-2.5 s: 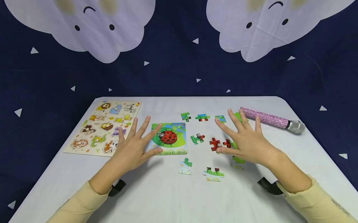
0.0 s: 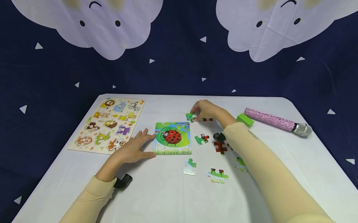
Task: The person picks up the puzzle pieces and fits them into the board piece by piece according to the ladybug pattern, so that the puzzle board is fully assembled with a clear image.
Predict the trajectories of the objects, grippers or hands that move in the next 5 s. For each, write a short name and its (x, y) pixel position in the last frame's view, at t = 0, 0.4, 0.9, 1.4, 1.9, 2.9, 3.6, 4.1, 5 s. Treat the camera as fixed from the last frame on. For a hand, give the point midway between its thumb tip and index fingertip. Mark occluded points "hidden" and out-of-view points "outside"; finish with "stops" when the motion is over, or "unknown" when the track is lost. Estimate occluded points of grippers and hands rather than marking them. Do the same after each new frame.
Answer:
green corner puzzle piece with ladybug antennae: (191, 117) (192, 117) (192, 118) (192, 118) (180, 121) (166, 130) (161, 127) stops
right hand: (193, 117) (194, 118) (195, 118) (194, 118) (182, 122) (169, 129) (166, 129) (164, 130) (163, 131)

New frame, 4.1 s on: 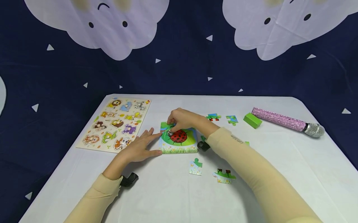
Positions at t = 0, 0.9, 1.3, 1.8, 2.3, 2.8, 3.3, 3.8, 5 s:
right hand: (169, 129) (169, 131) (176, 123) (193, 117) (207, 117) (215, 120) stops

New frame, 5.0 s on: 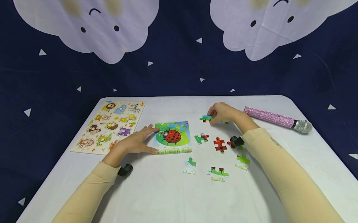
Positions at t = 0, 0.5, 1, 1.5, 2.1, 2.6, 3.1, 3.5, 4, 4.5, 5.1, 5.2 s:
blue, green and red edge puzzle piece: (206, 118) (204, 118) (198, 118) (191, 119) (181, 123) (174, 127) stops
right hand: (210, 121) (207, 120) (201, 120) (194, 120) (183, 124) (176, 127) (175, 127) (173, 128) stops

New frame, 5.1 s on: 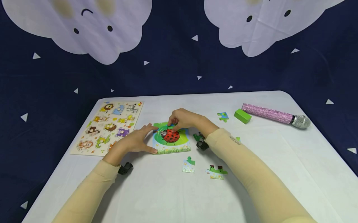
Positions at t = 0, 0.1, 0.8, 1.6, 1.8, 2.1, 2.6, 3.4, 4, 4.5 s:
right hand: (170, 130) (170, 130) (174, 126) (206, 114) (212, 114) (217, 114) (222, 116) stops

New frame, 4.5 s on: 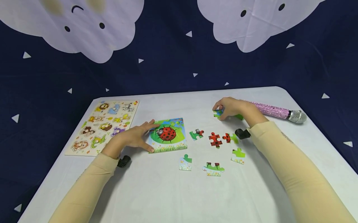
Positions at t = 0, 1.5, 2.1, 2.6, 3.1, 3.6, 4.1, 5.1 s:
blue corner puzzle piece with green leaves: (218, 113) (214, 114) (207, 114) (195, 118) (185, 121) (178, 123) stops
right hand: (217, 115) (216, 115) (209, 115) (197, 118) (187, 121) (179, 124) (178, 126) (177, 126)

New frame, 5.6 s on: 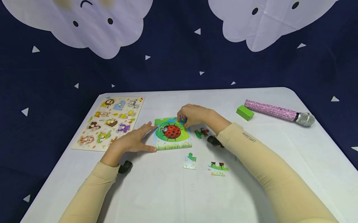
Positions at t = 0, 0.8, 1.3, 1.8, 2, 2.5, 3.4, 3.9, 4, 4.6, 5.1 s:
right hand: (182, 126) (182, 125) (183, 125) (183, 124) (183, 124) (182, 124) (189, 123) (194, 124) (196, 124) (201, 129) (203, 133)

